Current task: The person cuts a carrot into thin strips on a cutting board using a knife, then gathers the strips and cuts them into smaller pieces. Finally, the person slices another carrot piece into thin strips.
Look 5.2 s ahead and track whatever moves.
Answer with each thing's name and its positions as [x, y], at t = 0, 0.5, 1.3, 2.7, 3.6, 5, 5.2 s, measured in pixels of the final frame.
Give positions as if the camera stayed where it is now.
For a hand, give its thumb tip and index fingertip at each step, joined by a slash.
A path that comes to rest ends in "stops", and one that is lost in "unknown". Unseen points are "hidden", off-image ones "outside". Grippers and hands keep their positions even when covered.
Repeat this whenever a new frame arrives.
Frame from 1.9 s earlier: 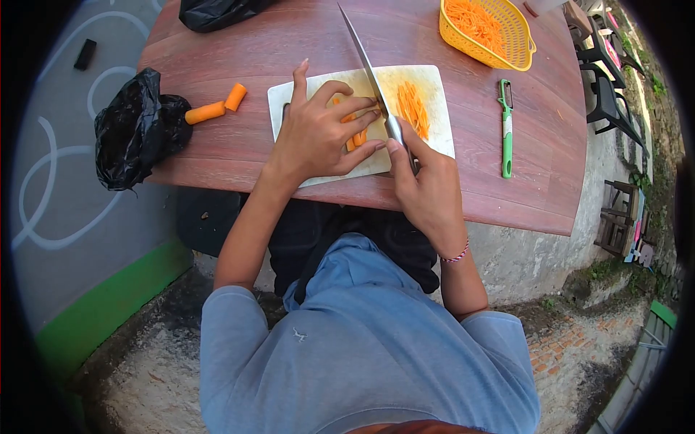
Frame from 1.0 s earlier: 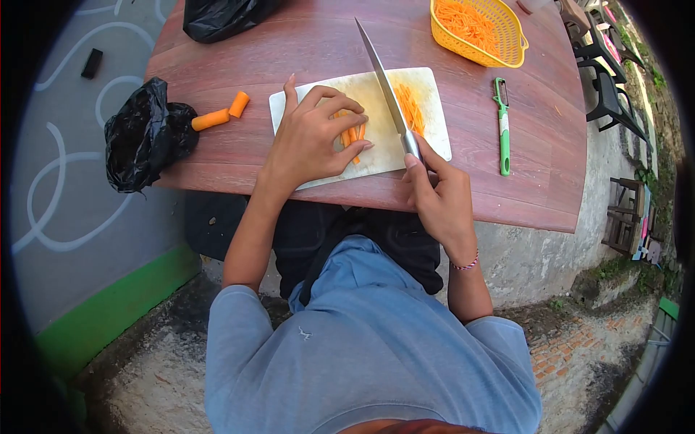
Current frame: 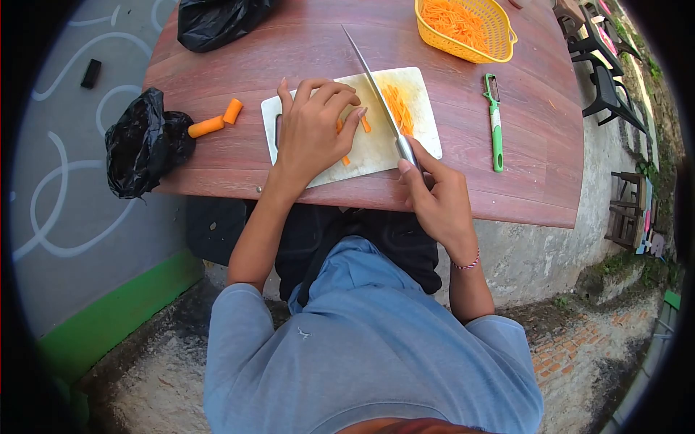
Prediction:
large steel kitchen knife: [392, 120] [378, 127] [377, 132] [384, 131] [372, 133] [378, 141] [369, 125]
left hand: [359, 113]/[353, 106] [358, 143]/[359, 130] [362, 148]/[358, 130] stops
right hand: [402, 166]/[405, 144] [391, 170]/[393, 148] [388, 179]/[391, 154] [396, 178]/[399, 156] [383, 181]/[388, 157] [390, 189]/[393, 165] [381, 168]/[385, 146]

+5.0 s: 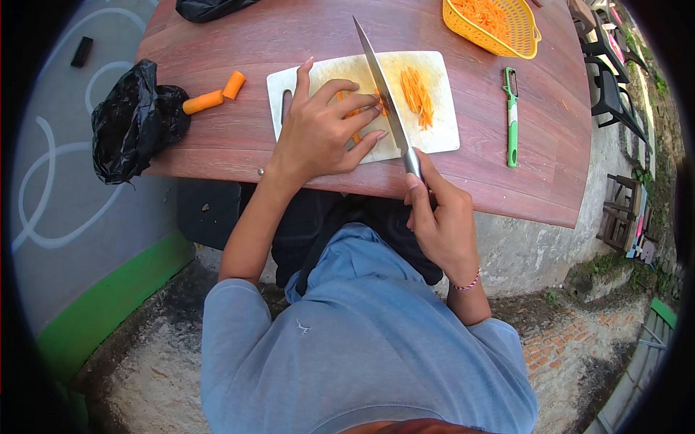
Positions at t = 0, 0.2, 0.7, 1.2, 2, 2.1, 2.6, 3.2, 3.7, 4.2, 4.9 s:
large steel kitchen knife: [397, 126] [389, 108] [398, 115] [396, 118] [387, 98] [389, 104] [394, 114] [393, 119] [391, 121] [387, 110] [397, 109]
right hand: [408, 179]/[411, 153] [401, 156]/[405, 132] [412, 163]/[413, 141] [409, 166]/[409, 143] [397, 140]/[400, 118] [401, 152]/[402, 130] [404, 165]/[406, 142] [404, 171]/[406, 149] [404, 172]/[406, 148] [400, 156]/[403, 134] [408, 162]/[413, 137]

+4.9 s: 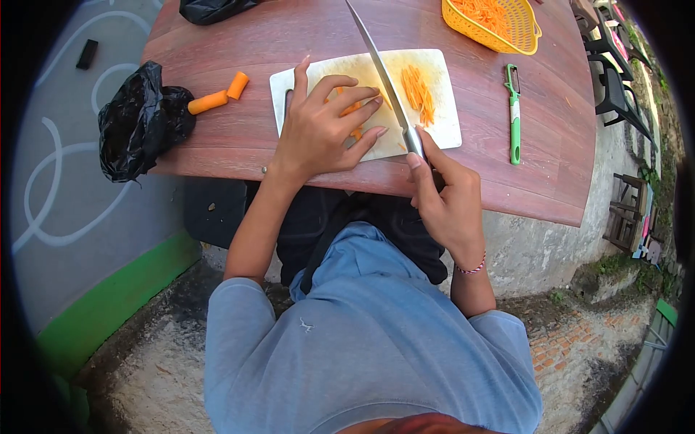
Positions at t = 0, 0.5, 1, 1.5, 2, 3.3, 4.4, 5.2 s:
large steel kitchen knife: [397, 106] [405, 107] [410, 121] [408, 120] [406, 116] [401, 119] [402, 120] [398, 129]
left hand: [377, 129]/[374, 108] [390, 132]/[389, 97] [426, 141]/[409, 98] [427, 145]/[421, 97] [334, 105]/[331, 89] [342, 91]/[345, 86] [353, 115]/[352, 102] [369, 119]/[364, 104]
right hand: [409, 159]/[414, 134] [416, 158]/[423, 126] [415, 170]/[423, 134] [415, 168]/[422, 131] [419, 165]/[423, 137] [412, 165]/[414, 139] [416, 168]/[418, 141] [415, 179]/[416, 152]

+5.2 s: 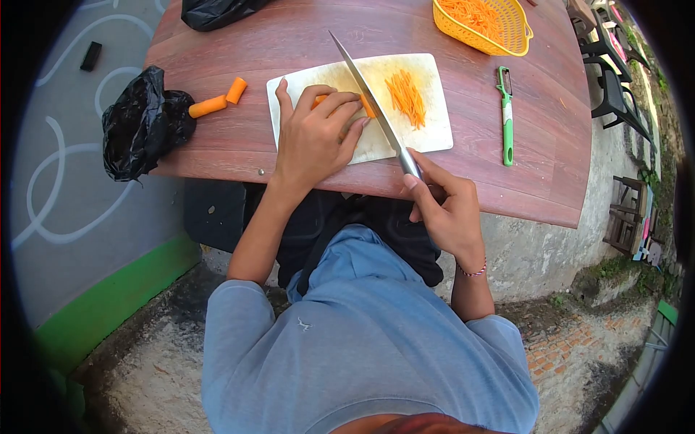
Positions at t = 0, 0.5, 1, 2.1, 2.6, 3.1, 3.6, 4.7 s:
large steel kitchen knife: [389, 131] [388, 132] [386, 130] [389, 121] [381, 124] [378, 128] [375, 117] [379, 124]
right hand: [406, 180]/[407, 154] [400, 181]/[403, 154] [398, 180]/[402, 153] [399, 169]/[403, 147] [394, 172]/[397, 149] [387, 177]/[392, 155] [385, 162]/[391, 139] [389, 173]/[394, 150]

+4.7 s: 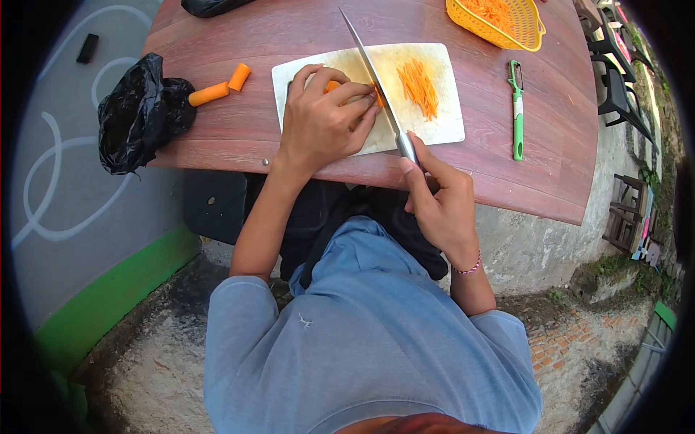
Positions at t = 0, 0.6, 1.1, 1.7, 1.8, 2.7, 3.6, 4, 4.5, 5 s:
large steel kitchen knife: [391, 114] [382, 97] [402, 104] [388, 112] [388, 114] [380, 96] [389, 105] [389, 115] [382, 107] [394, 107]
right hand: [401, 165]/[406, 141] [391, 146]/[398, 123] [410, 153]/[416, 131] [398, 163]/[403, 139] [399, 165]/[403, 141] [391, 145]/[397, 123] [400, 154]/[405, 131] [398, 165]/[402, 141] [391, 154]/[396, 130] [404, 155]/[408, 133]

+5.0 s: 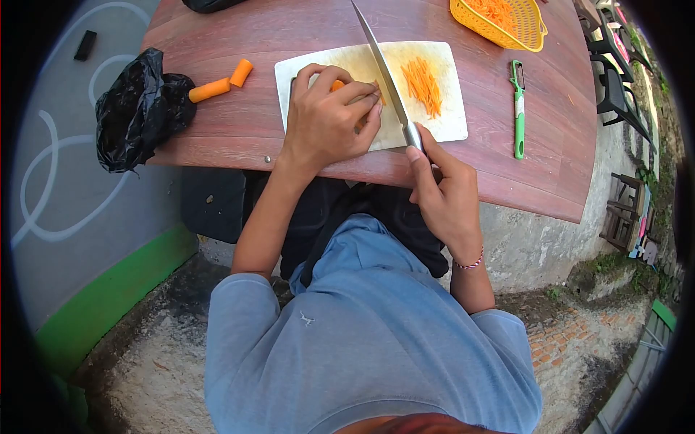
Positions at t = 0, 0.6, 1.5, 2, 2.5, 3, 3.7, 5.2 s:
large steel kitchen knife: [399, 105] [393, 109] [393, 112] [392, 111] [390, 111] [384, 90] [395, 102] [425, 107]
right hand: [409, 153]/[412, 131] [404, 158]/[407, 135] [402, 163]/[407, 139] [401, 163]/[404, 139] [399, 163]/[404, 138] [398, 132]/[400, 111] [405, 144]/[406, 124] [429, 156]/[441, 116]

